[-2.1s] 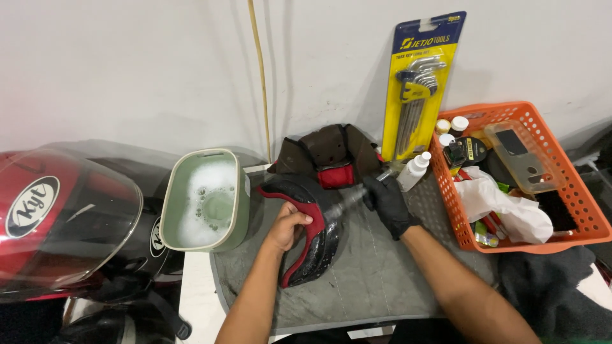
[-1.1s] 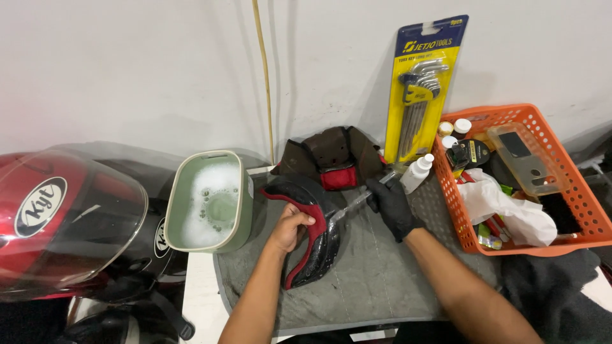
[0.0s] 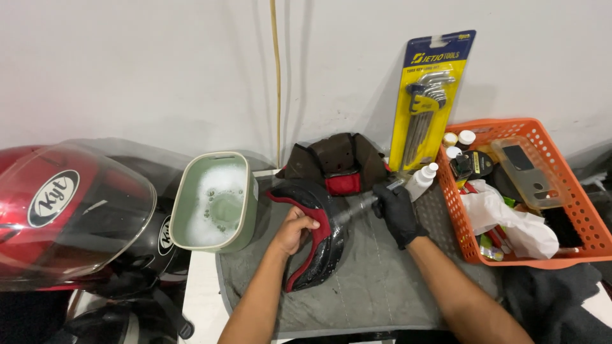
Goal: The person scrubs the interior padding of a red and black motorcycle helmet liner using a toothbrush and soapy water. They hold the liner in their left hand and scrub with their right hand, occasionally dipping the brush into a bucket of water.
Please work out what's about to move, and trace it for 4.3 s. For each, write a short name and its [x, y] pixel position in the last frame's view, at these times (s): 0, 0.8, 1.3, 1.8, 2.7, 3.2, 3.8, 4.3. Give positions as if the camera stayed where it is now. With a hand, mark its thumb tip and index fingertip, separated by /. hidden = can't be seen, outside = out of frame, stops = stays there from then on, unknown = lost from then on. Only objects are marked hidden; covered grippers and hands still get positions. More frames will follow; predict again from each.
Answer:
left hand: [312, 227]/[316, 213] [312, 228]/[316, 212] [312, 228]/[315, 213] [313, 228]/[316, 216] [314, 228]/[315, 216] [312, 228]/[315, 216] [315, 224]/[298, 218] [316, 225]/[300, 220]

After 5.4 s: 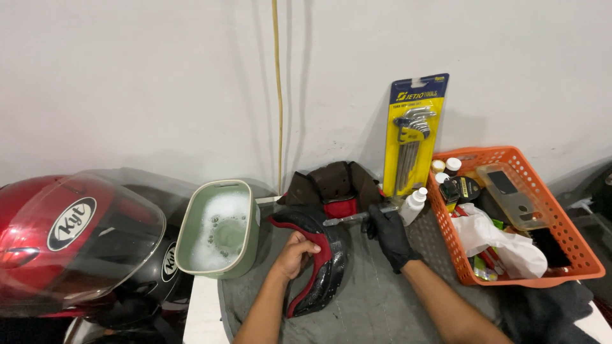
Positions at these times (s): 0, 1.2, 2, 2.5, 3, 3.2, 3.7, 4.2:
clear toothbrush: [361, 216] [366, 231] [359, 217] [364, 219] [364, 226] [365, 228] [367, 226] [352, 212]

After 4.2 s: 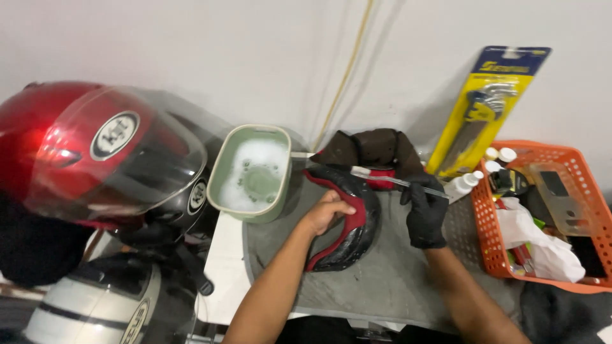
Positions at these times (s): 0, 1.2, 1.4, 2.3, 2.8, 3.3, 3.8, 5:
red and black helmet cheek pad: [358, 216] [353, 210] [351, 211] [344, 216] [345, 216] [343, 216] [337, 212] [338, 213]
clear toothbrush: [400, 183] [348, 145] [399, 185] [392, 193] [398, 189] [394, 193] [386, 214] [391, 203]
left hand: [356, 211]/[359, 200] [354, 201]/[359, 191] [348, 203]/[353, 189] [339, 207]/[346, 190] [341, 207]/[349, 190] [338, 207]/[346, 189] [330, 203]/[337, 191] [331, 201]/[337, 193]
right hand: [414, 180]/[413, 185] [355, 153]/[345, 149] [412, 174]/[415, 173] [405, 189]/[400, 187] [408, 186]/[404, 185] [403, 190]/[401, 197] [389, 204]/[395, 209] [400, 195]/[404, 203]

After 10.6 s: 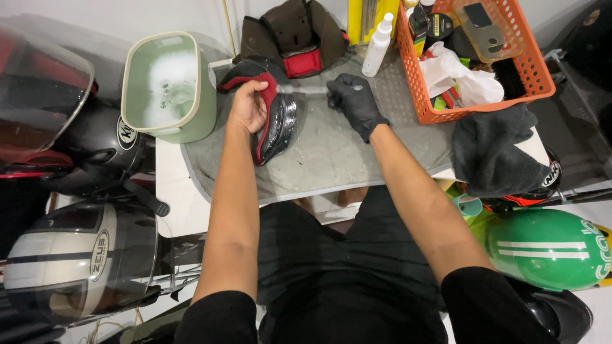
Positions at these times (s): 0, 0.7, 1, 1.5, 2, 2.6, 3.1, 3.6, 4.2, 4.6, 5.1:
red and black helmet cheek pad: [276, 106] [276, 110] [273, 110] [265, 76] [259, 81] [263, 83] [274, 90] [269, 82] stops
clear toothbrush: [320, 90] [321, 93] [319, 92] [313, 75] [319, 72] [314, 70] [314, 71] [315, 92] [313, 96] [312, 102] [316, 85]
left hand: [264, 88]/[267, 86] [263, 87]/[270, 86] [262, 100]/[261, 87] [259, 58]/[256, 56] [246, 58]/[244, 58] [247, 62]/[243, 54] [263, 84]/[255, 61] [241, 49]/[243, 54] [238, 59]/[239, 65] [263, 78]/[253, 66] [260, 75]/[256, 66]
right hand: [327, 83]/[331, 91] [330, 90]/[332, 95] [328, 86]/[329, 93] [322, 69]/[329, 81] [327, 64]/[329, 78] [326, 63]/[329, 77] [325, 66]/[326, 79] [319, 88]/[326, 93] [317, 92]/[323, 95] [315, 97]/[323, 100] [322, 73]/[329, 82]

